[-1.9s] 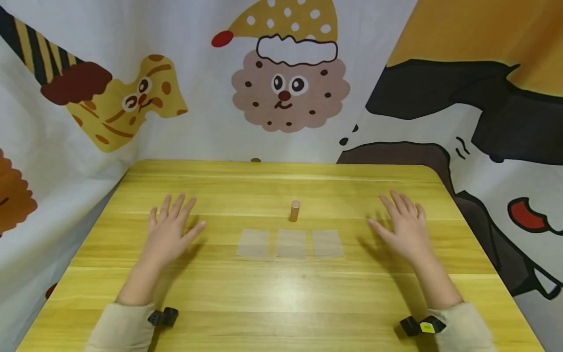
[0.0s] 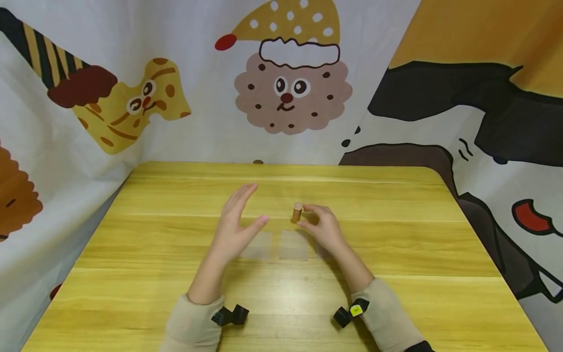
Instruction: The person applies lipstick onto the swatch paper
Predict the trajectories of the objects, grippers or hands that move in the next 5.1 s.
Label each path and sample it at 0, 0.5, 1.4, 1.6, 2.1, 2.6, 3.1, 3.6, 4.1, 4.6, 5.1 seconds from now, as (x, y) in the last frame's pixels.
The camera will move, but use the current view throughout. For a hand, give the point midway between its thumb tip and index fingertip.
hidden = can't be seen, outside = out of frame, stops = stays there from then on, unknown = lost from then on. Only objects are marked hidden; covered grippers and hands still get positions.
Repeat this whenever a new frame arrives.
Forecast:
red lipstick in a copper tube: (296, 219) (296, 218) (302, 218) (304, 221) (309, 227) (310, 232) (310, 232) (312, 231) (316, 233) (325, 218) (326, 217)
copper lipstick cap: (297, 210) (297, 209) (301, 210) (302, 213) (303, 222) (300, 225) (300, 226) (297, 226) (297, 228) (241, 204) (233, 201)
left hand: (263, 200) (274, 201) (280, 206) (285, 209) (299, 221) (303, 225) (303, 227) (299, 227) (295, 229) (236, 205) (231, 204)
right hand: (302, 215) (297, 220) (303, 220) (304, 223) (308, 230) (307, 235) (308, 235) (308, 233) (312, 234) (328, 222) (330, 222)

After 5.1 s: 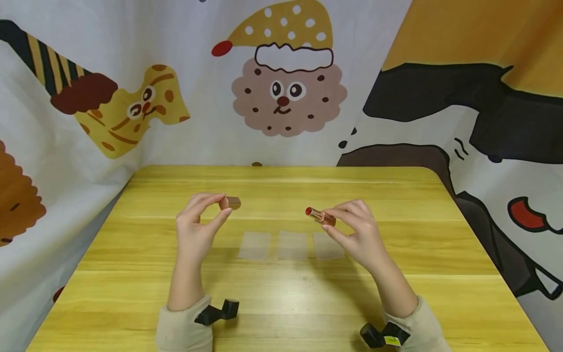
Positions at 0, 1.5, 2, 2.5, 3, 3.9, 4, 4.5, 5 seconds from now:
red lipstick in a copper tube: (321, 216) (320, 218) (319, 219) (317, 221) (316, 221) (316, 223) (315, 223) (314, 224) (310, 228)
copper lipstick cap: (230, 202) (225, 213) (226, 217) (227, 220) (228, 223) stops
left hand: (228, 205) (228, 212) (229, 217) (231, 220) (232, 221) (229, 204) (230, 203) (254, 208) (277, 219)
right hand: (325, 221) (323, 223) (322, 223) (321, 224) (319, 225) (319, 227) (319, 227) (318, 228) (314, 232)

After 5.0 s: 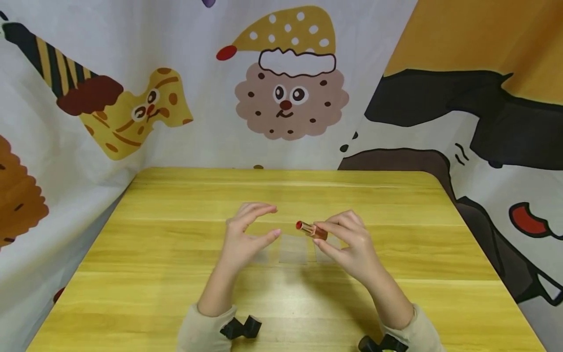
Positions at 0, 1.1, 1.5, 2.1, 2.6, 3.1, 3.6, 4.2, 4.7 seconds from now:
left hand: (279, 221) (302, 234) stops
right hand: (316, 234) (311, 239) stops

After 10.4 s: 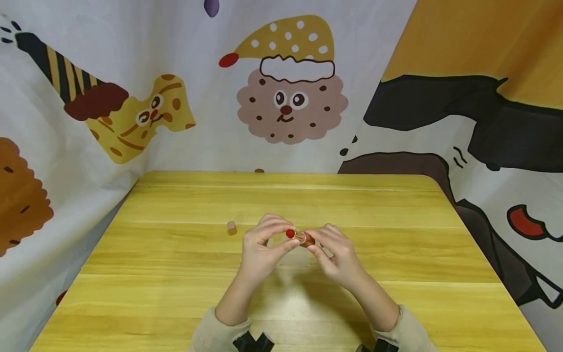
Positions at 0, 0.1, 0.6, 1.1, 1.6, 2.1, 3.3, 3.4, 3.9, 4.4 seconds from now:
red lipstick in a copper tube: (301, 238) (301, 237) (301, 237) (300, 236) (301, 235) (302, 233) (296, 234) (295, 234) (292, 236) (289, 236)
left hand: (300, 237) (300, 238) (299, 238) (298, 236) (283, 234) (265, 237) (256, 245) (255, 246) stops

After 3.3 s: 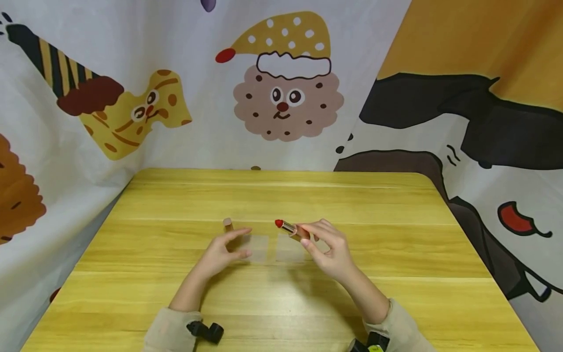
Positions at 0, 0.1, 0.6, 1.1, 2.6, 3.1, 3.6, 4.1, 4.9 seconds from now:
red lipstick in a copper tube: (292, 230) (292, 230) (288, 232) (285, 232) (272, 238) (270, 241) stops
right hand: (300, 235) (300, 235) (298, 237) (295, 238) (280, 243) (277, 245) (275, 246) stops

